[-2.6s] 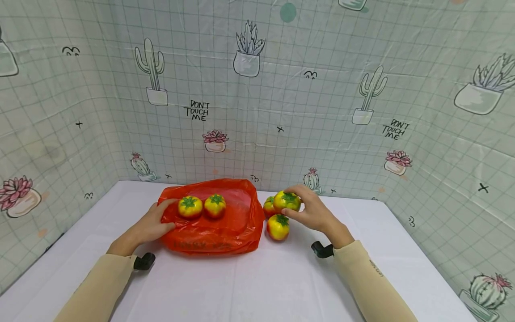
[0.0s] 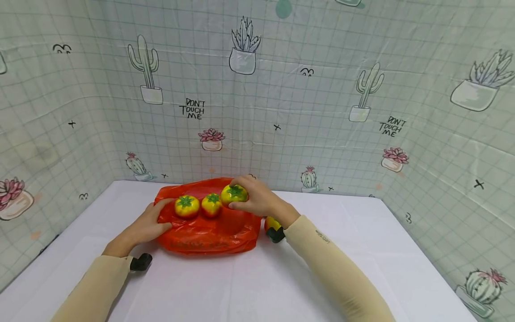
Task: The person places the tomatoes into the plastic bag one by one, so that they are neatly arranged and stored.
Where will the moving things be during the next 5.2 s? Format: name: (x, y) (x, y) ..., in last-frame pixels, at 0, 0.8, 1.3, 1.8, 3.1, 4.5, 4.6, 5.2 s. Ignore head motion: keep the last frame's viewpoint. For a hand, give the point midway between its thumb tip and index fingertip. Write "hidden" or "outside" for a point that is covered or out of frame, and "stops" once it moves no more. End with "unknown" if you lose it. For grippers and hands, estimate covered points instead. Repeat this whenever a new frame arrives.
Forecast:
right hand: (232, 196) (232, 197) (232, 199) (233, 200) (233, 198) (246, 209) (249, 210) (266, 215)

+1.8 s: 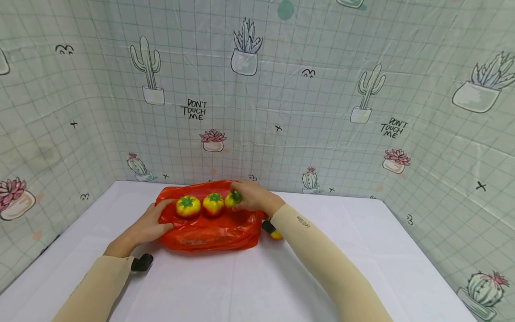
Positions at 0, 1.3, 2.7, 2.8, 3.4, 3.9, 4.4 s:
right hand: (234, 201) (234, 198) (247, 210) (250, 211) (267, 216) (273, 219) (276, 220)

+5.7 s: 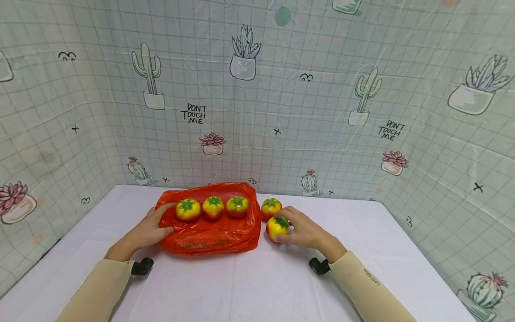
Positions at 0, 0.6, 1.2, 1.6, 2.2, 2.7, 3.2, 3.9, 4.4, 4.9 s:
yellow-red tomato: (278, 229) (278, 229) (278, 228) (279, 225) (278, 221) (276, 221) (271, 220) (252, 215) (226, 215) (211, 216)
right hand: (275, 227) (275, 227) (275, 226) (277, 224) (277, 221) (275, 221) (270, 221) (250, 214) (223, 214) (208, 215)

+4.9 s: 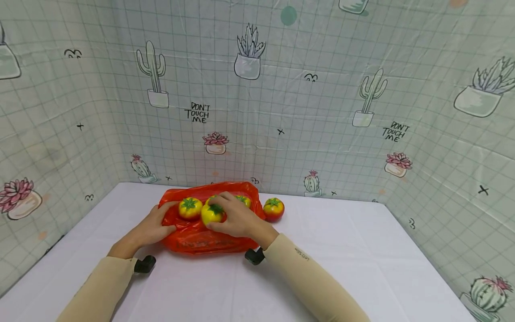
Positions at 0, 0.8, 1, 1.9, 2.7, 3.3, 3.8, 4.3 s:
yellow-red tomato: (213, 215) (202, 221) stops
right hand: (211, 214) (200, 219) (200, 219) (200, 223) (199, 216) (210, 216) (224, 218) (239, 219)

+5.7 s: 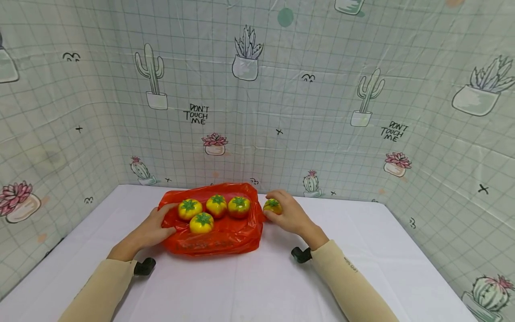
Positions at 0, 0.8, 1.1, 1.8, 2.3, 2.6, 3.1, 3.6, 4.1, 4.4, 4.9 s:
yellow-red tomato: (273, 209) (274, 210) (274, 209) (273, 210) (273, 210) (273, 210) (273, 208) (273, 204) (272, 200) (269, 199) (264, 200)

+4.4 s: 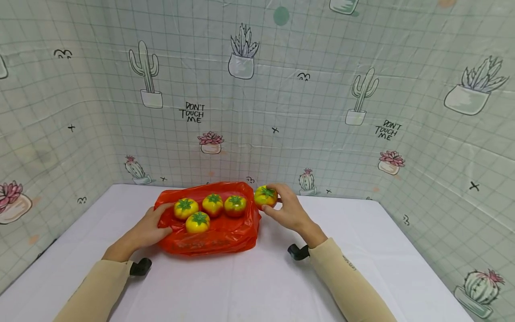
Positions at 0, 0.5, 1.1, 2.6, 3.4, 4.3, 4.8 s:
yellow-red tomato: (266, 198) (261, 199) (253, 202) (223, 216) (224, 218) stops
right hand: (266, 196) (261, 198) (253, 202) (223, 213) (224, 216) stops

